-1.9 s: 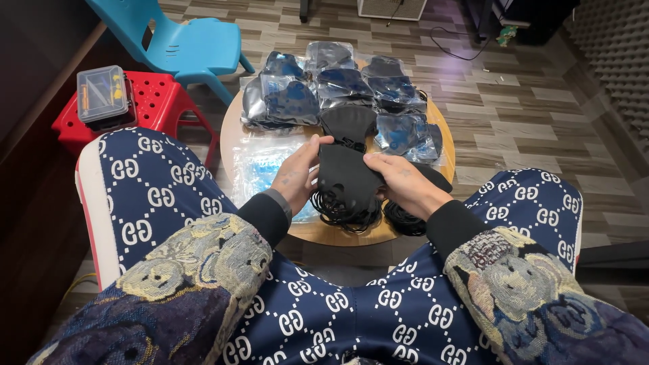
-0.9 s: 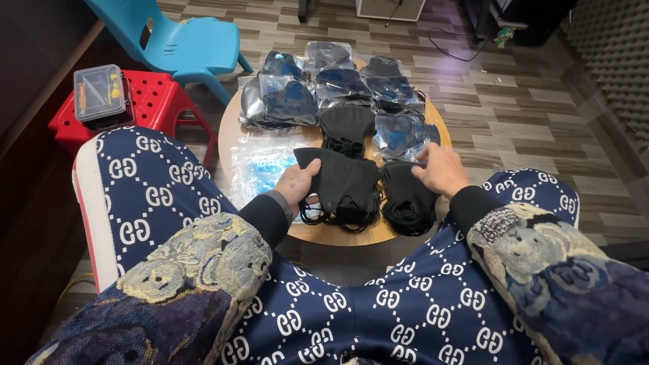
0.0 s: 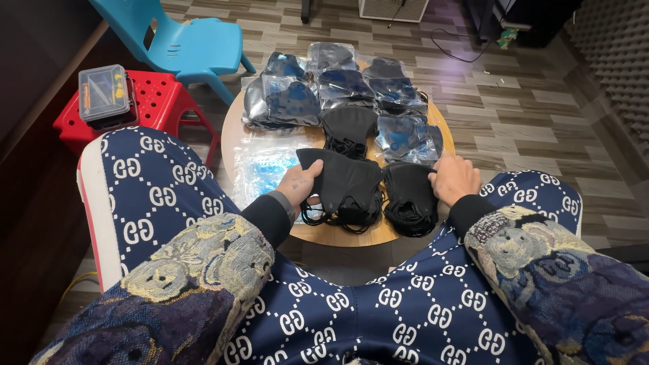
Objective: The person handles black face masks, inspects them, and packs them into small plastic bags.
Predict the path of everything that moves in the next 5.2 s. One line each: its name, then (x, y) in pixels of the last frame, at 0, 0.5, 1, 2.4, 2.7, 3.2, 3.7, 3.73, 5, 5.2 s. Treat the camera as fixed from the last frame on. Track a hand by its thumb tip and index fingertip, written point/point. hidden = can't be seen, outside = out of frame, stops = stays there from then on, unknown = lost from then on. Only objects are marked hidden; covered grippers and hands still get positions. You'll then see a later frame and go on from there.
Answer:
black face mask: (410, 190) (419, 180) (347, 181) (348, 179) (348, 179) hidden hidden hidden hidden hidden
black face mask: hidden hidden hidden hidden hidden (409, 191) (409, 191) (409, 191) (373, 179) (342, 176)
left hand: (324, 159)/(320, 172) (324, 159)/(320, 171) (340, 154)/(335, 170) (322, 134)/(341, 138) (326, 135)/(344, 146) (321, 159)/(318, 173) (325, 160)/(319, 174) (325, 160)/(320, 174) (328, 155)/(325, 171) (338, 164)/(334, 174)
right hand: (432, 175)/(439, 170) (449, 158)/(448, 159) (368, 163)/(366, 162) (363, 154)/(353, 168) (362, 153)/(357, 168) (409, 164)/(414, 160) (422, 190)/(438, 170) (423, 190)/(438, 170) (392, 157)/(382, 154) (364, 161)/(364, 152)

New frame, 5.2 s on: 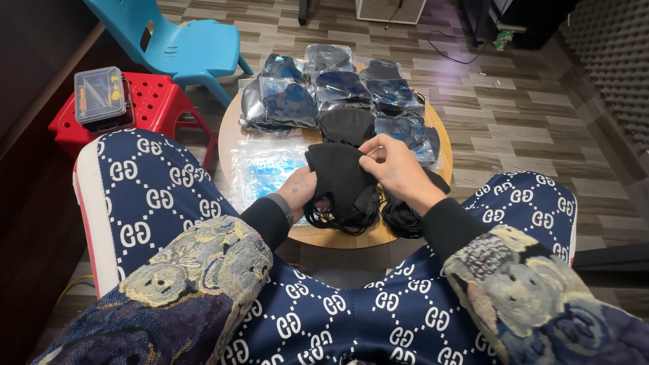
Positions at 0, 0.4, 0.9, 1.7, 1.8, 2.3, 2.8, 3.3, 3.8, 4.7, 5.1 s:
black face mask: hidden hidden hidden hidden hidden (407, 192) (407, 192) (411, 190) (342, 182) (345, 181) (346, 177)
left hand: (336, 166)/(332, 177) (323, 134)/(340, 164) (328, 141)/(337, 156) (338, 142)/(348, 156) (346, 154)/(347, 169) (325, 162)/(320, 176) (326, 163)/(322, 175) (323, 161)/(318, 173) (341, 160)/(336, 171) (316, 133)/(337, 141) (312, 134)/(333, 134)
right hand: (363, 163)/(363, 154) (360, 164)/(368, 159) (363, 156)/(362, 168) (363, 152)/(356, 165) (361, 152)/(357, 166) (420, 190)/(435, 170) (425, 187)/(446, 167) (422, 161)/(421, 169) (361, 170)/(370, 165) (362, 158)/(360, 171) (361, 151)/(356, 168)

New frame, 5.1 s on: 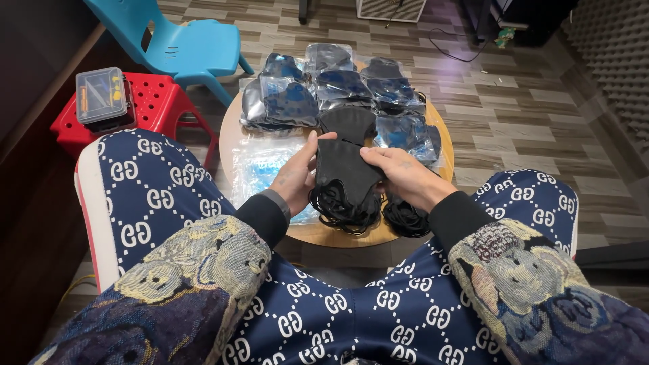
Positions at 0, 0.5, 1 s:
left hand: (313, 133)/(334, 133) (320, 155)/(319, 169) (313, 156)/(317, 169)
right hand: (362, 150)/(356, 166) (388, 155)/(392, 159) (416, 192)/(435, 170)

